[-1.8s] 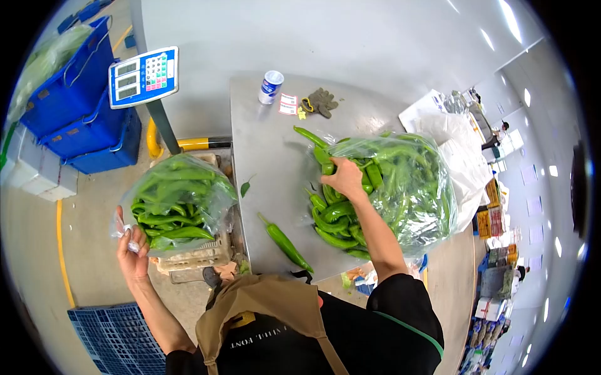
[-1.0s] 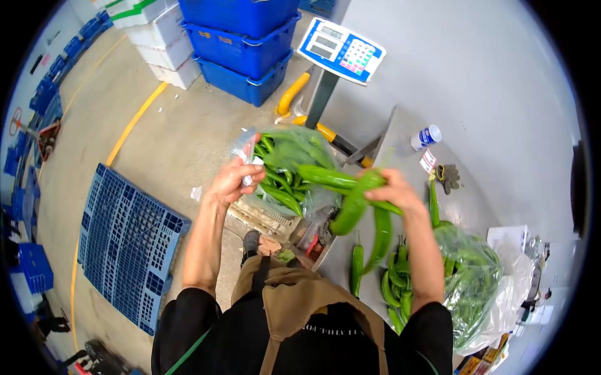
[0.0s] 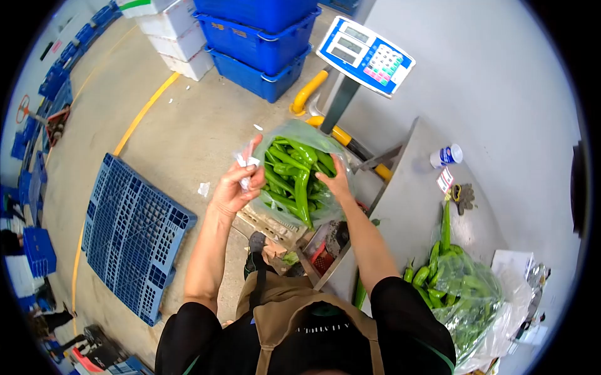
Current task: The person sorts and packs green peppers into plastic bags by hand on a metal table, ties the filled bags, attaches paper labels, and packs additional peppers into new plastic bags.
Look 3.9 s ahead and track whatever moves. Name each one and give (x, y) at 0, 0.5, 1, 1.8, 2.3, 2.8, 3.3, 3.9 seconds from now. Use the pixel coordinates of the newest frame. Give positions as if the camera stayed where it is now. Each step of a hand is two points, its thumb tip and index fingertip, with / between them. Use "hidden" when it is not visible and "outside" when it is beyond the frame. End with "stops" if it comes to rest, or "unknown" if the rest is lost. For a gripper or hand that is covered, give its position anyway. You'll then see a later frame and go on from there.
clear plastic bag of green peppers: (297, 174) (316, 185) (315, 194) stops
straight green pepper: (360, 292) (360, 292) (380, 300) (391, 314) (398, 290) (393, 307) hidden hidden
large bunch of green peppers: hidden hidden (414, 308) (406, 310) (413, 284) (405, 290) (406, 295) (422, 314)
left hand: (254, 167)/(260, 139) (255, 175)/(261, 146) (278, 181)/(278, 176) (420, 306)/(428, 289) (422, 274)/(429, 262) (404, 276)/(412, 265) (410, 288)/(413, 273) (421, 304)/(424, 291)
right hand: (318, 176)/(332, 156) (357, 232)/(366, 220) (373, 306)/(386, 302) (416, 327)/(408, 312) (424, 301)/(415, 289) (418, 305)/(415, 299) (413, 309)/(413, 289) (416, 333)/(421, 312)

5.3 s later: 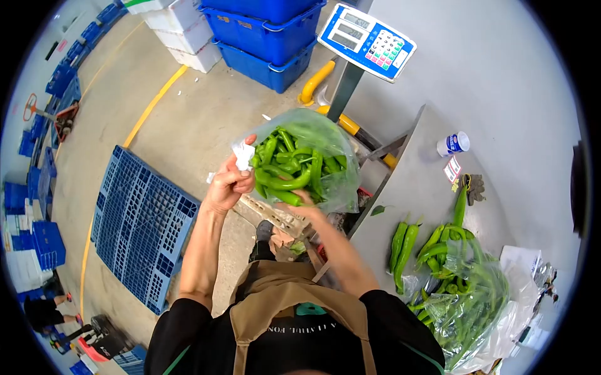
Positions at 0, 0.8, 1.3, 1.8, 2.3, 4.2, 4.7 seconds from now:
clear plastic bag of green peppers: (300, 161) (301, 164) (310, 152) (339, 168) (330, 169) hidden hidden
pair of green peppers: (403, 249) (403, 249) (403, 249) (407, 244) (355, 230) hidden hidden
left hand: (247, 175)/(255, 140) (245, 169)/(257, 139) (226, 136)/(245, 121) (254, 140)/(268, 119) (267, 167)/(278, 135) unknown
right hand: (281, 200)/(284, 183) (333, 216)/(329, 198) (370, 191)/(367, 187) (393, 246)/(419, 235) (353, 221)/(348, 208) unknown

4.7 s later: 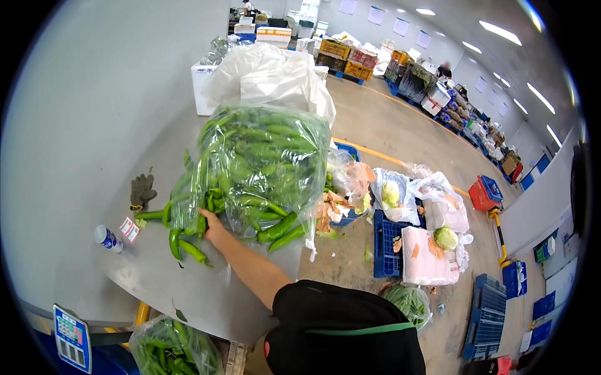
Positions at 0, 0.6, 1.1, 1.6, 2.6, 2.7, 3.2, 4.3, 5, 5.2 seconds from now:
clear plastic bag of green peppers: hidden (173, 362) (171, 367) outside (171, 371) (169, 373) (161, 367) (173, 369) (175, 369) (177, 359)
handful of green peppers: hidden (199, 224) (216, 242) (230, 297) hidden hidden hidden hidden hidden hidden
handful of green peppers: hidden hidden hidden (184, 283) (187, 267) (193, 260) (205, 270) (169, 356) outside hidden

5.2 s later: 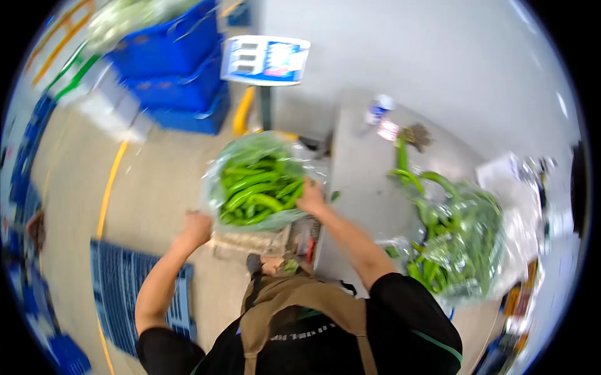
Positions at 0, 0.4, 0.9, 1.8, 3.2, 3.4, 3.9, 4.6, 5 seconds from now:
large bunch of green peppers: hidden hidden hidden (436, 223) (254, 190) (263, 186) (264, 176) hidden hidden
left hand: (206, 233)/(203, 228) (246, 226)/(246, 220) (414, 250)/(416, 239) (446, 222)/(449, 206) (261, 205)/(249, 186) (269, 183)/(263, 170) (230, 238)/(223, 233) (228, 231)/(214, 230) (279, 192)/(280, 186)
right hand: (300, 199)/(307, 174) (358, 220)/(367, 205) (425, 266)/(449, 265) (427, 224)/(448, 226) (256, 222)/(277, 187) (260, 194)/(286, 171) (254, 174)/(286, 175) (301, 190)/(305, 184) (320, 168)/(318, 163)

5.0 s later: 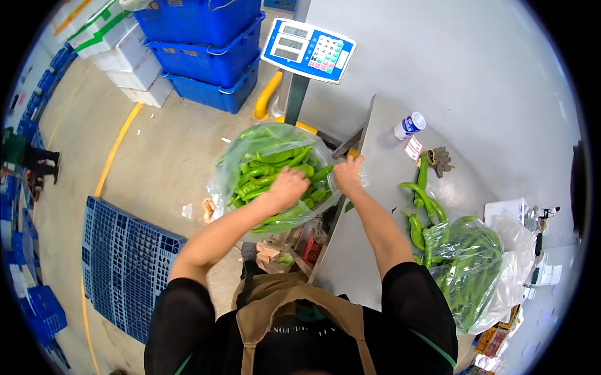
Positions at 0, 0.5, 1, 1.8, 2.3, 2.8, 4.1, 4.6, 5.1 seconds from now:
long green pepper: (422, 178) (422, 178) (422, 178) (418, 178) (408, 169) hidden hidden hidden hidden
hooked green pepper: hidden hidden hidden hidden hidden hidden (418, 237) (371, 209) (232, 175)
handful of green peppers: hidden hidden hidden hidden hidden hidden (427, 251) (441, 230) (327, 201)
left hand: (298, 192)/(299, 186) (290, 192)/(305, 181) (338, 138)/(338, 141) (298, 165)/(293, 147) (259, 187)/(245, 179) (219, 149)/(222, 153) (407, 231)/(419, 226) (350, 224)/(352, 205) (230, 180)/(211, 174)
right hand: (341, 173)/(340, 168) (361, 174)/(362, 176) (366, 189)/(368, 190) (415, 204)/(422, 196) (411, 207)/(419, 186) (271, 166)/(270, 153) (423, 266)/(435, 249) (438, 251)/(445, 230) (349, 216)/(338, 197)

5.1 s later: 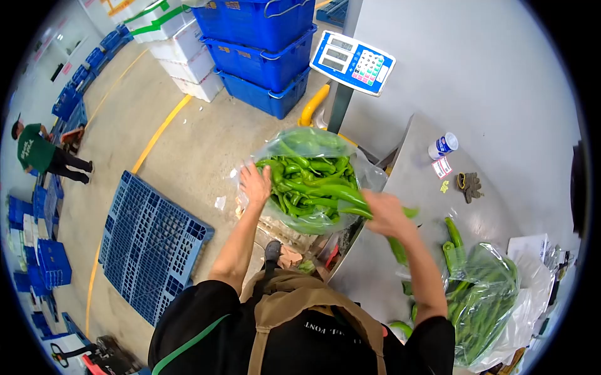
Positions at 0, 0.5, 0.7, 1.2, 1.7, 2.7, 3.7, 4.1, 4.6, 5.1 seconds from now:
curved green pepper: (453, 232) (453, 232) (453, 232) (453, 232) (458, 249) (305, 174) hidden hidden hidden hidden
handful of green peppers: (355, 201) (304, 155) hidden hidden hidden hidden hidden hidden hidden hidden
handful of green peppers: hidden hidden (436, 310) (435, 314) (448, 297) (409, 204) hidden hidden hidden hidden
left hand: (269, 172)/(251, 163) (273, 163)/(264, 143) (278, 170)/(269, 153) (413, 259)/(424, 253) (444, 253)/(461, 241) (291, 189)/(293, 165) (293, 143)/(290, 141) (249, 222)/(242, 214) (263, 171)/(261, 173) (262, 203)/(258, 201)
right hand: (374, 218)/(366, 198) (303, 151)/(321, 135) (330, 193)/(339, 181) (415, 322)/(439, 311) (427, 302)/(452, 293) (389, 223)/(408, 192) (334, 136)/(343, 128) (362, 209)/(361, 204) (382, 167)/(381, 168) (336, 220)/(330, 211)

